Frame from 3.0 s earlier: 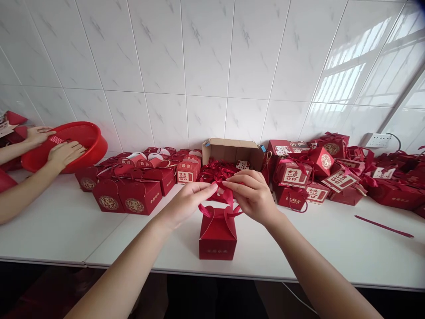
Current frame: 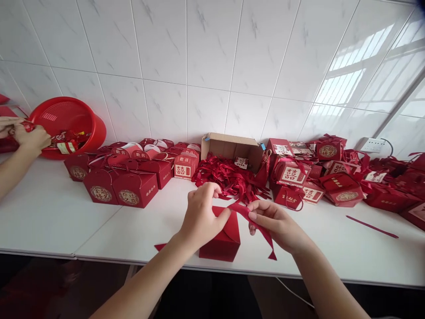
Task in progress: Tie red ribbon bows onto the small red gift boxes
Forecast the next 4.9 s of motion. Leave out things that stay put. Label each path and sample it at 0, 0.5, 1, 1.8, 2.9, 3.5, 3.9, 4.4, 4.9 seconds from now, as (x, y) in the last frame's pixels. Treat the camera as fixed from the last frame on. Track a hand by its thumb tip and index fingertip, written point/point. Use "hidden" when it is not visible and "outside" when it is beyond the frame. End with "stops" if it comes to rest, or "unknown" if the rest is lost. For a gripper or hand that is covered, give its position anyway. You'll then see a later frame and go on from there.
small red gift box: (221, 237) (222, 235) (222, 240) (221, 240) (219, 244) stops
red satin ribbon: (238, 209) (227, 215) (217, 213) (221, 212) (222, 214) (222, 222) (224, 227) (215, 233) (216, 230)
left hand: (227, 207)/(222, 198) (212, 218)/(208, 208) (215, 212)/(206, 232) (219, 215)/(217, 219) (219, 211)/(214, 209) (217, 223)/(219, 225) (220, 224)/(223, 229) (212, 215)/(216, 221) (212, 227)/(213, 227)
right hand: (249, 214)/(243, 213) (228, 212)/(225, 217) (222, 215)/(221, 218) (224, 213)/(228, 222) (222, 216)/(217, 225) (237, 223)/(232, 225) (229, 215)/(225, 210) (228, 236)/(209, 236) (228, 236)/(210, 240)

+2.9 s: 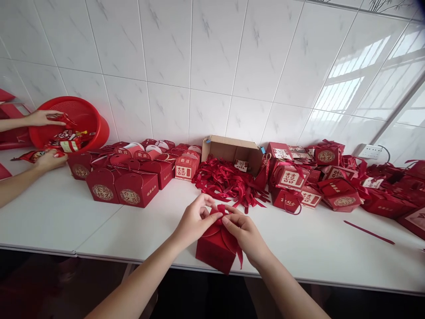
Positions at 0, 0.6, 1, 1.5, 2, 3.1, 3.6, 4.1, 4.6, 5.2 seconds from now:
small red gift box: (218, 245) (218, 247) (220, 248) (217, 248) (218, 248) (220, 249) (223, 252) stops
red satin ribbon: (221, 215) (222, 223) (223, 228) (214, 233) (215, 230) (224, 231) (227, 231) stops
left hand: (218, 213)/(214, 210) (216, 224)/(219, 226) (219, 225)/(222, 230) (212, 216)/(216, 221) (212, 227)/(212, 227) (229, 229)/(221, 230) (231, 226)/(227, 229) (230, 227)/(225, 230) (231, 228)/(229, 231) (230, 231)/(227, 233)
right hand: (221, 217)/(216, 226) (236, 224)/(231, 227) (228, 216)/(225, 211) (227, 237)/(209, 236) (227, 237)/(210, 240) (236, 220)/(241, 223) (238, 220)/(246, 222) (247, 212)/(244, 223) (239, 220)/(245, 232) (241, 219)/(247, 229)

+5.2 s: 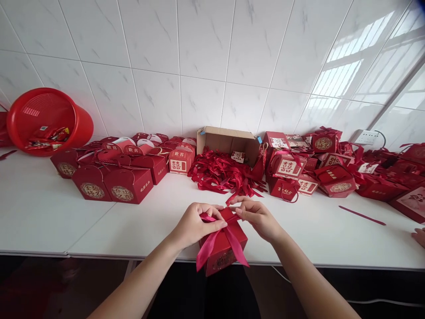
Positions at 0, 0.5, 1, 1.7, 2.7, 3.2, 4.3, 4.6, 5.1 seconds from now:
small red gift box: (222, 243) (222, 241) (286, 227) (380, 203) (380, 203) hidden hidden hidden hidden
red satin ribbon: (224, 225) (221, 226) (295, 215) (397, 198) hidden hidden hidden hidden hidden
small red gift box: (129, 184) (129, 184) (129, 184) (129, 184) (129, 184) (129, 184) (210, 230) stops
red satin ribbon: hidden hidden hidden hidden (226, 245) (221, 253) (221, 257) (225, 254) (222, 247)
left hand: (227, 224)/(223, 226) (190, 208)/(195, 203) (192, 226)/(191, 218) (192, 226)/(191, 217) unknown
right hand: (238, 211)/(244, 220) (264, 265)/(237, 200) (286, 239)/(315, 218) (280, 228)/(271, 213) (242, 234)/(238, 231) (269, 207)/(263, 206) (225, 214)/(237, 235) (219, 214)/(233, 230) (221, 209)/(214, 202)

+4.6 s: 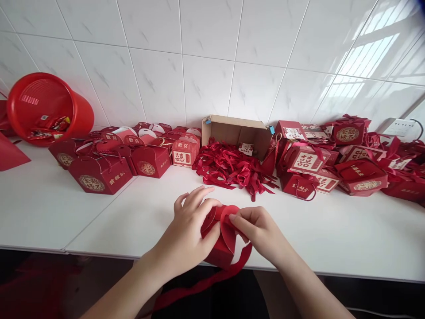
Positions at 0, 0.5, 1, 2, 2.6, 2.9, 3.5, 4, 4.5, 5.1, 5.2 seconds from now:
small red gift box: (220, 235) (218, 236) (213, 234) (211, 238) (210, 238) (210, 239) (210, 238) (210, 238) (206, 231) (207, 236) (207, 236)
red satin ribbon: (236, 266) (232, 258) (232, 233) (228, 256) (228, 254) (228, 255) (228, 254) (228, 254) (199, 210) (222, 222) (222, 222)
left hand: (215, 221)/(223, 210) (215, 208)/(223, 211) (206, 207)/(209, 189) (191, 212)/(191, 201) (191, 216)/(192, 208) (188, 213)/(195, 213) (199, 203)/(199, 209) (194, 203)/(195, 212) (139, 212)/(135, 217) (183, 209)/(177, 225) (180, 207)/(172, 223)
right hand: (228, 216)/(245, 236) (231, 211)/(222, 201) (235, 195)/(232, 202) (220, 217)/(223, 231) (215, 213)/(213, 223) (215, 214)/(214, 225) (216, 213)/(218, 227) (216, 214)/(221, 229) (248, 218)/(244, 206) (245, 234)/(244, 247) (250, 229)/(256, 247)

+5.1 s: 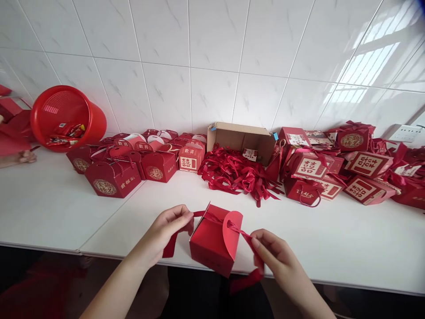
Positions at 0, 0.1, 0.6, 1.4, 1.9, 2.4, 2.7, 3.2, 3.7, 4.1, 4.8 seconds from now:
small red gift box: (216, 239) (216, 239) (213, 240) (211, 240) (211, 240) (211, 240) (211, 240) (211, 240) (219, 245) (222, 246) (225, 250)
red satin ribbon: (230, 226) (230, 225) (229, 223) (223, 222) (196, 222) (221, 222) (221, 222) (227, 220) (252, 203) (256, 196) (255, 190)
left hand: (192, 213)/(187, 228) (190, 210)/(183, 225) (186, 221)/(181, 228) (168, 243)/(173, 260) (104, 237)/(110, 244) (122, 217)/(127, 211) (147, 218)/(144, 208) (138, 191)/(120, 196) (184, 151)/(184, 150) (193, 141)/(191, 136) (212, 138)/(207, 129)
right hand: (252, 238)/(252, 251) (258, 233)/(263, 251) (256, 225)/(260, 230) (253, 230)/(252, 227) (270, 221)/(268, 217) (274, 225)/(265, 221) (270, 228)/(267, 227) (293, 196)/(291, 197) (287, 159)/(282, 158) (292, 144)/(286, 144) (277, 142)/(275, 143)

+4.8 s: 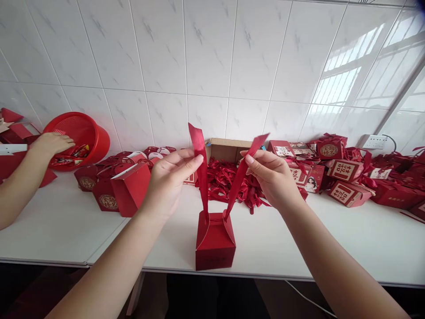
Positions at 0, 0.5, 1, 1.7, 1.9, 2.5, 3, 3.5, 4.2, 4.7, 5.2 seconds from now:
red satin ribbon: (234, 193) (235, 192) (238, 192) (226, 172) (229, 176) (221, 181) (221, 232) (220, 228) (223, 230) (232, 228) (225, 222)
left hand: (203, 159)/(199, 153) (202, 159)/(198, 154) (204, 157)/(201, 153) (227, 177)/(209, 168) (225, 182)/(217, 172) (215, 178)/(220, 174) (151, 233)/(150, 229) (209, 231)/(205, 230) (207, 228)/(197, 221) (222, 214)/(210, 196) (205, 224)/(199, 239)
right hand: (247, 159)/(247, 160) (249, 155)/(247, 159) (254, 154)/(252, 158) (230, 176)/(223, 181) (232, 177)/(222, 182) (234, 186)/(219, 184) (281, 234)/(283, 242) (233, 223)/(238, 237) (260, 226)/(262, 240) (233, 228)/(228, 216) (226, 223)/(223, 227)

